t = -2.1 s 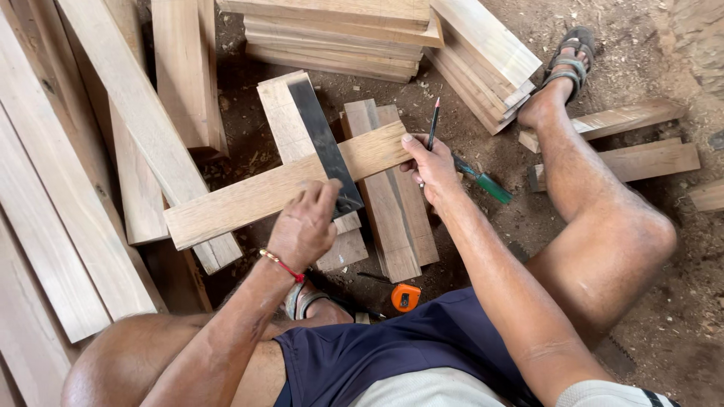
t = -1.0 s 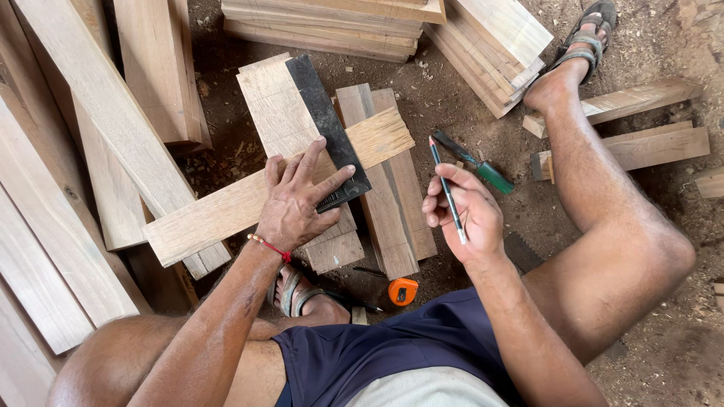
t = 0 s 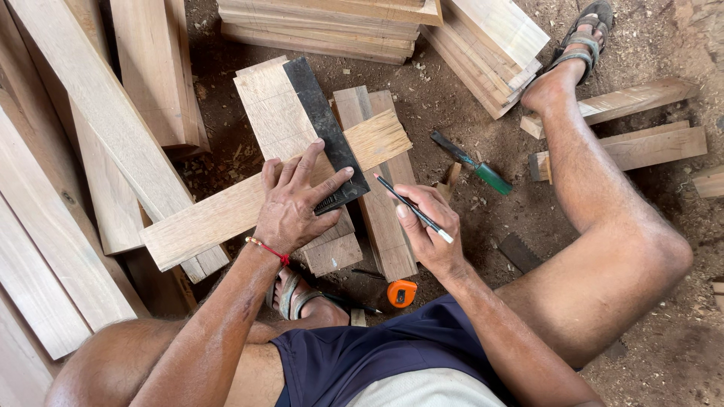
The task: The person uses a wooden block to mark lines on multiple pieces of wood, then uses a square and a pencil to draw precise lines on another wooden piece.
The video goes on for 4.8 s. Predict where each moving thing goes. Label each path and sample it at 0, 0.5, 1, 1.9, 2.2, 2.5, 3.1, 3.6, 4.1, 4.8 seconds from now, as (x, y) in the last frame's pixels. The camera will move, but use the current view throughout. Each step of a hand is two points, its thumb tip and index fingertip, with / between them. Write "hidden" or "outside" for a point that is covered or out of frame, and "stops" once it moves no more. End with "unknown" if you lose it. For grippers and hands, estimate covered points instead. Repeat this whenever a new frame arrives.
light wooden plank: (278, 190) (278, 190) (278, 190) (278, 190) (278, 190) (278, 190) (278, 190) (302, 178) (335, 155) (342, 149)
black metal try square: (329, 136) (330, 136) (330, 136) (338, 137) (342, 129) (321, 130) (267, 174) (267, 186) (254, 171) (256, 167)
black pencil with white end: (414, 208) (403, 206) (406, 205) (410, 165) (459, 198) (450, 169) (291, 257) (216, 249) (227, 240) (188, 254)
left hand: (334, 216)/(351, 174) (336, 217)/(351, 173) (334, 215)/(351, 173) (344, 215)/(359, 170) (350, 206)/(359, 160) (316, 173)/(311, 141) (280, 224)/(275, 193) (206, 237)/(180, 225) (207, 219)/(205, 208) (186, 240)/(177, 221)
right hand: (396, 209)/(396, 190) (387, 208)/(386, 188) (389, 208)/(389, 187) (393, 175)/(389, 162) (438, 201)/(435, 189) (442, 166)/(431, 163) (296, 253)/(308, 213) (326, 234)/(323, 208) (334, 218)/(311, 197) (337, 213)/(313, 192)

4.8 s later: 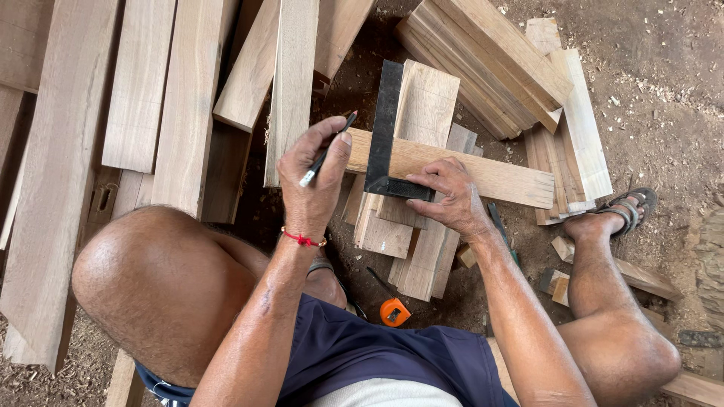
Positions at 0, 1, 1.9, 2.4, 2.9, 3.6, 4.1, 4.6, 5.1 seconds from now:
light wooden plank: (446, 168) (446, 168) (449, 170) (453, 175) (491, 171) (427, 171) stops
black metal try square: (384, 136) (385, 138) (309, 150) (320, 133) (395, 140) (363, 122) (439, 144) (392, 146) (388, 147)
black pencil with white end: (328, 149) (356, 168) (303, 164) (331, 162) (394, 206) (361, 183) (357, 181) (307, 200) (321, 191)
left hand: (345, 138)/(339, 122) (368, 164)/(370, 151) (334, 148)/(323, 145) (379, 170)/(358, 162) (390, 227)/(386, 192) (398, 191)/(375, 174) (381, 186)/(387, 186) (298, 168)/(340, 189) (336, 170)/(344, 170)
right hand: (408, 208)/(408, 181) (412, 206)/(411, 182) (388, 196)/(388, 154) (444, 141)/(446, 109) (563, 168)/(542, 152) (459, 208)/(456, 208) (426, 221)/(431, 195) (414, 219)/(413, 188) (413, 219)/(411, 190)

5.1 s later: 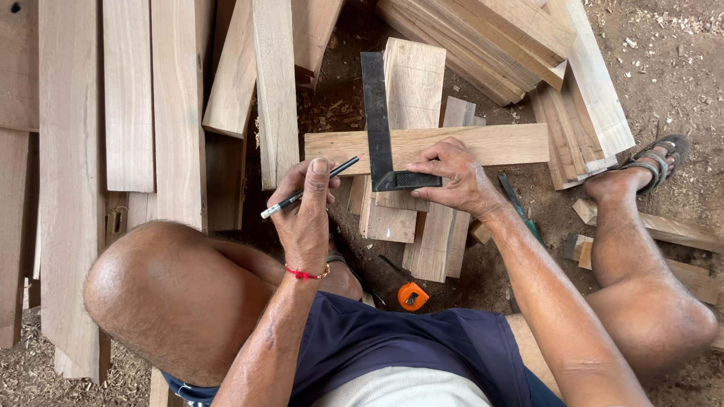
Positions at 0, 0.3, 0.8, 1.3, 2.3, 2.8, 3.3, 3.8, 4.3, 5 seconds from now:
black metal try square: (378, 130) (377, 130) (375, 131) (373, 132) (359, 126) (323, 122) (327, 123) (327, 121) (328, 121) (371, 123)
black pencil with white end: (310, 188) (322, 175) (336, 172) (347, 170) (279, 182) (273, 178) (291, 163) (287, 139) (301, 157) (386, 155)
left hand: (320, 164)/(331, 163) (336, 167)/(335, 154) (350, 165)/(346, 150) (359, 165)/(352, 144) (295, 173)/(292, 155) (287, 169)/(283, 150) (302, 155)/(298, 138) (297, 135)/(293, 115) (309, 152)/(308, 142) (399, 162)/(407, 155)
right hand: (414, 200)/(407, 171) (414, 201)/(408, 172) (412, 201)/(405, 172) (411, 202)/(404, 173) (396, 195)/(389, 168) (364, 192)/(354, 163) (364, 193)/(357, 163) (362, 192)/(357, 163) (362, 192)/(356, 163) (396, 181)/(381, 168)

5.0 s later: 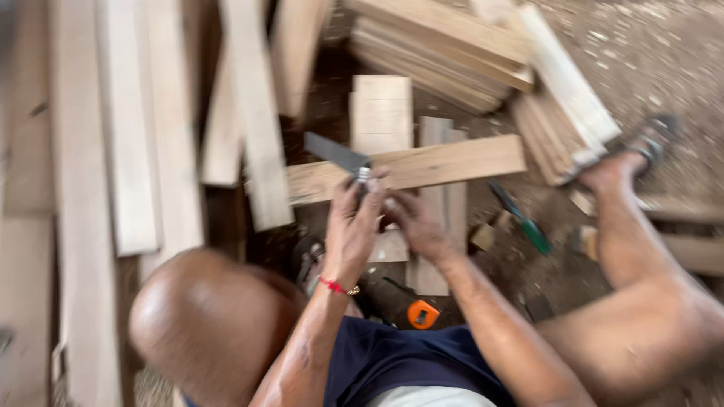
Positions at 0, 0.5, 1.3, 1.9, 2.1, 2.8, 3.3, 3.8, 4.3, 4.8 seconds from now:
light wooden plank: (405, 168) (405, 168) (408, 187) (405, 186) (406, 186) (398, 183) (398, 183) (398, 183) (396, 187) (389, 183)
black metal try square: (345, 157) (599, 134) (648, 138) (648, 127) (651, 126) (651, 120) (675, 98) (658, 96) (662, 151) (559, 221)
black pencil with white end: (362, 184) (423, 187) (496, 190) (494, 196) (494, 196) (514, 214) (478, 231) (479, 222) (511, 236) (515, 256)
left hand: (373, 189)/(383, 180) (427, 222)/(437, 172) (439, 224)/(468, 189) (438, 222)/(467, 190) (440, 221)/(468, 189) (438, 219)/(466, 187) (441, 215)/(471, 184) (438, 217)/(465, 184) (449, 208)/(459, 163) (397, 208)/(402, 161)
right hand: (379, 204)/(366, 194) (476, 200)/(468, 194) (502, 195)/(501, 182) (504, 198)/(502, 184) (505, 197)/(502, 183) (529, 206)/(509, 211) (495, 202)/(500, 191) (490, 206)/(487, 215) (517, 224)/(509, 222) (517, 255)/(538, 265)

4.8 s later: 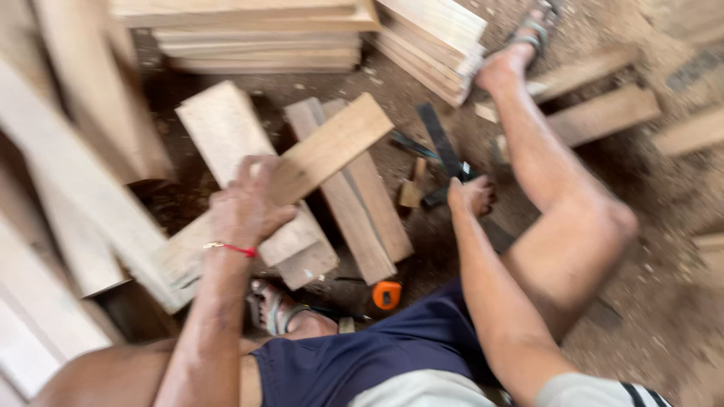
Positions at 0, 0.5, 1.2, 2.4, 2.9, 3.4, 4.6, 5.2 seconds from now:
light wooden plank: (275, 189) (238, 172) (268, 217) (258, 214) (273, 215) (247, 171) (209, 145) (208, 141)
black pencil with white end: (465, 172) (455, 195) (440, 227) stops
small wooden marking block: (412, 189) (411, 178) (339, 129) (191, 127) (217, 79) (368, 177) (119, 306) (118, 290)
left hand: (288, 214)/(272, 164) (266, 185)/(215, 160) (267, 192)/(213, 167) (260, 189)/(223, 163) (271, 183)/(219, 156) (261, 164)/(208, 142) (306, 245)/(256, 233) (311, 247)/(259, 227)
right hand: (456, 177)/(480, 176) (404, 196)/(430, 177) (364, 141)/(369, 122) (213, 142)/(202, 123) (247, 109)/(256, 98) (386, 182)/(389, 176) (248, 243)/(251, 220) (240, 226)/(250, 196)

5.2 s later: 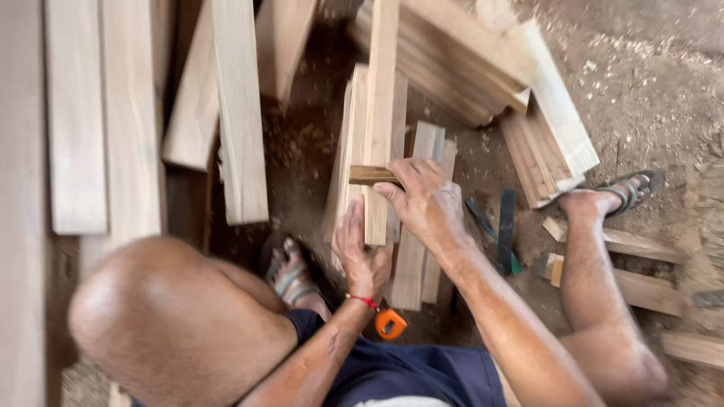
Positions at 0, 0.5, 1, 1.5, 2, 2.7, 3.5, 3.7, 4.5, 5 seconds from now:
light wooden plank: (380, 113) (381, 122) (373, 146) (352, 160) (367, 196) (371, 195) (377, 127) (375, 131) (370, 124) (367, 125)
small wooden marking block: (377, 175) (424, 231) (438, 229) (425, 229) (479, 183) (392, 91) (433, 236) (428, 214) (364, 178) (360, 180)
left hand: (384, 243)/(360, 201) (400, 240)/(374, 215) (401, 256)/(379, 253) (350, 178)/(373, 160) (383, 170)/(365, 153) (378, 184)/(362, 132) (380, 132)/(360, 108) (383, 237)/(343, 190) (370, 236)/(347, 193) (366, 236)/(342, 196)
right hand: (378, 190)/(395, 173) (403, 230)/(406, 238) (411, 242)/(405, 227) (441, 225)/(443, 212) (475, 189)/(480, 183) (393, 109)/(410, 93) (434, 233)/(436, 233) (430, 219)/(433, 218) (360, 190)/(378, 179) (356, 190)/(377, 179)

